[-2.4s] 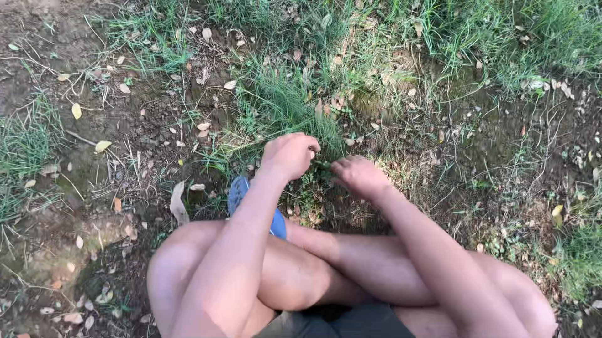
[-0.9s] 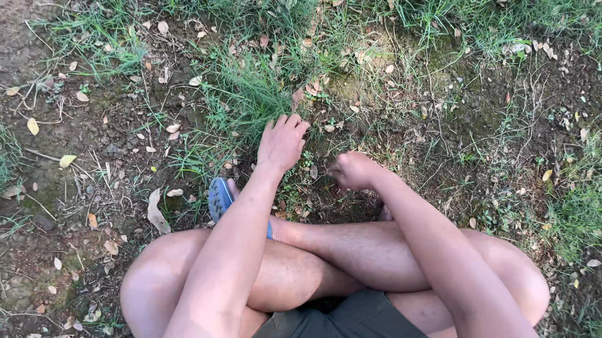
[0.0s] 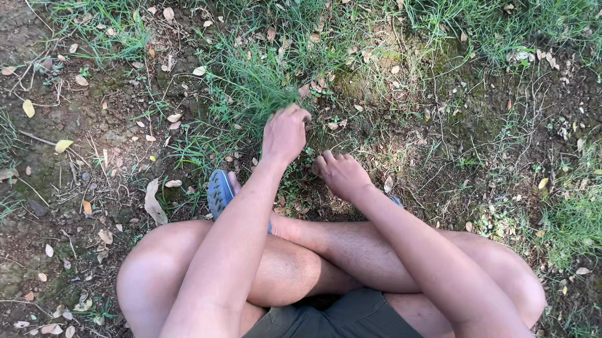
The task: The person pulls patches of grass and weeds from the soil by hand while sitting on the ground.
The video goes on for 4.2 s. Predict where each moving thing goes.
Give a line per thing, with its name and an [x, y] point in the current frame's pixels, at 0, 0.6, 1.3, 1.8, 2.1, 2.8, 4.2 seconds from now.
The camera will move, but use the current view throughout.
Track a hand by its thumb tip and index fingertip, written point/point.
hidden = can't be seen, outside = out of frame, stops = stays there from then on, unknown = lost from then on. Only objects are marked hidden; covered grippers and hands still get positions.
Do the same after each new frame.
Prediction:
left hand: [300, 123]/[309, 122] [306, 124]/[314, 119] [314, 118]/[317, 110] [307, 128]/[308, 109] [311, 124]/[298, 106] [297, 121]/[303, 123] [304, 116]/[305, 115]
right hand: [322, 177]/[325, 165] [323, 179]/[325, 181] [325, 177]/[333, 182] [371, 117]/[373, 112] [395, 107]/[390, 106] [377, 167]/[378, 161] [381, 101]/[366, 125]

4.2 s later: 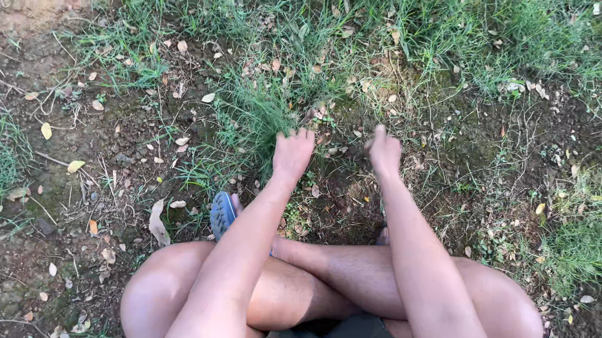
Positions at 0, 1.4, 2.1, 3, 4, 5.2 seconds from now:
left hand: [304, 141]/[306, 140] [301, 134]/[295, 143] [308, 145]/[302, 130] [313, 141]/[304, 146] [360, 120]/[350, 129] [280, 138]/[269, 143]
right hand: [378, 128]/[364, 150] [317, 159]/[321, 165] [403, 180]/[403, 166] [444, 170]/[445, 145] [442, 168]/[444, 147] [415, 165]/[409, 148]

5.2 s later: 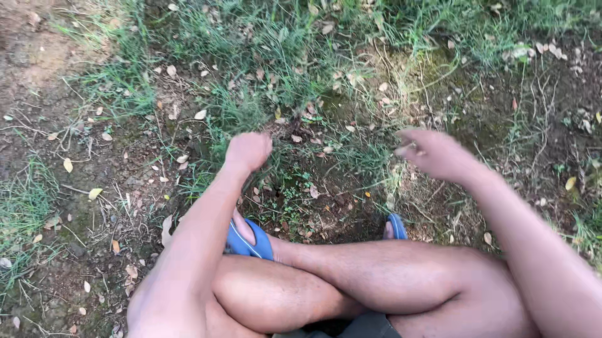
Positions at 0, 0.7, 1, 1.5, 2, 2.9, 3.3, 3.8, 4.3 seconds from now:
left hand: [270, 142]/[261, 149] [272, 143]/[264, 154] [270, 140]/[262, 154] [251, 125]/[240, 130] [231, 138]/[228, 154] [262, 176]/[252, 153] [263, 177]/[252, 154] [259, 168]/[249, 150] [267, 154]/[265, 148]
right hand: [400, 153]/[394, 137] [382, 152]/[382, 136] [325, 194]/[314, 192] [257, 178]/[242, 168] [279, 158]/[281, 151] [267, 158]/[273, 160] [274, 160]/[280, 160] [287, 128]/[292, 137] [287, 136]/[277, 128]

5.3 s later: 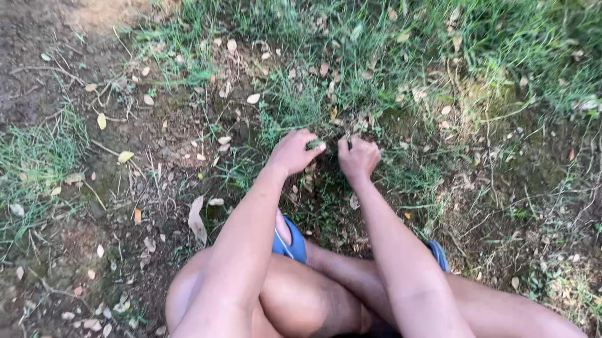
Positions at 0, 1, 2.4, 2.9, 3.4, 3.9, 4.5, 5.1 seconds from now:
bunch of green grass: [416, 175] [416, 175] [416, 175] [437, 176] [448, 192] [463, 195] stops
left hand: [322, 148]/[317, 140] [312, 152]/[306, 156] [424, 196]/[416, 175] [461, 185]/[445, 164] [453, 230]/[455, 213] [299, 143]/[305, 148] [299, 151]/[309, 166] [312, 117]/[309, 114]
right hand: [345, 139]/[349, 149] [446, 149]/[428, 145] [497, 173]/[491, 159] [456, 187]/[460, 164] [455, 202]/[458, 174] [318, 193]/[294, 192] [351, 139]/[359, 145] [353, 160]/[357, 145]

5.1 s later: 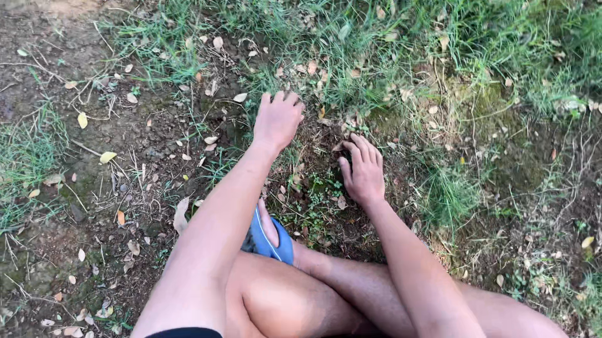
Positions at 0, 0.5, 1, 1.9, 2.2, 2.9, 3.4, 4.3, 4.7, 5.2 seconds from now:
left hand: [301, 115]/[297, 112] [304, 116]/[302, 117] [294, 102]/[290, 114] [339, 106]/[339, 94] [424, 175]/[406, 179] [310, 157]/[294, 143] [304, 147]/[305, 147] [304, 149]/[300, 156] [306, 147]/[301, 149] [303, 149]/[301, 154]
right hand: [341, 158]/[345, 143] [331, 135]/[326, 130] [319, 110]/[316, 100] [392, 152]/[392, 155] [488, 173]/[496, 184] [389, 207]/[384, 188] [396, 196]/[394, 182] [343, 155]/[355, 148] [343, 151]/[347, 158] [351, 165]/[365, 166]

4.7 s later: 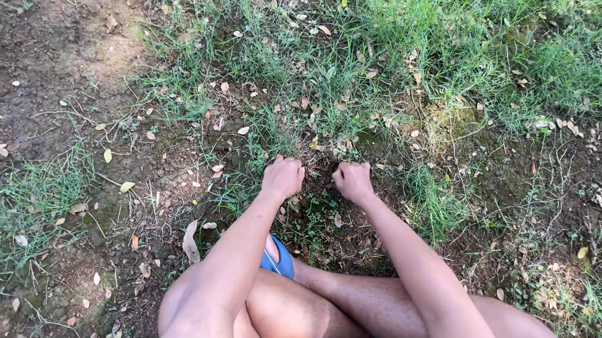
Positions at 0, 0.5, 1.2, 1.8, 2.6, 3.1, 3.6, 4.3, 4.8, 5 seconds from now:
left hand: [302, 170]/[299, 173] [301, 173]/[299, 178] [303, 168]/[303, 179] [417, 215]/[410, 217] [330, 230]/[319, 205] [292, 174]/[306, 137] [263, 177]/[270, 171] [273, 171]/[275, 168] [288, 168]/[287, 171] [289, 160]/[290, 169]
right hand: [337, 174]/[341, 180] [343, 184]/[356, 185] [352, 170]/[349, 178] [517, 197]/[517, 169] [407, 190]/[427, 147] [365, 192]/[358, 183] [284, 180]/[284, 166] [278, 190]/[281, 191] [304, 169]/[301, 167] [296, 173]/[298, 168]

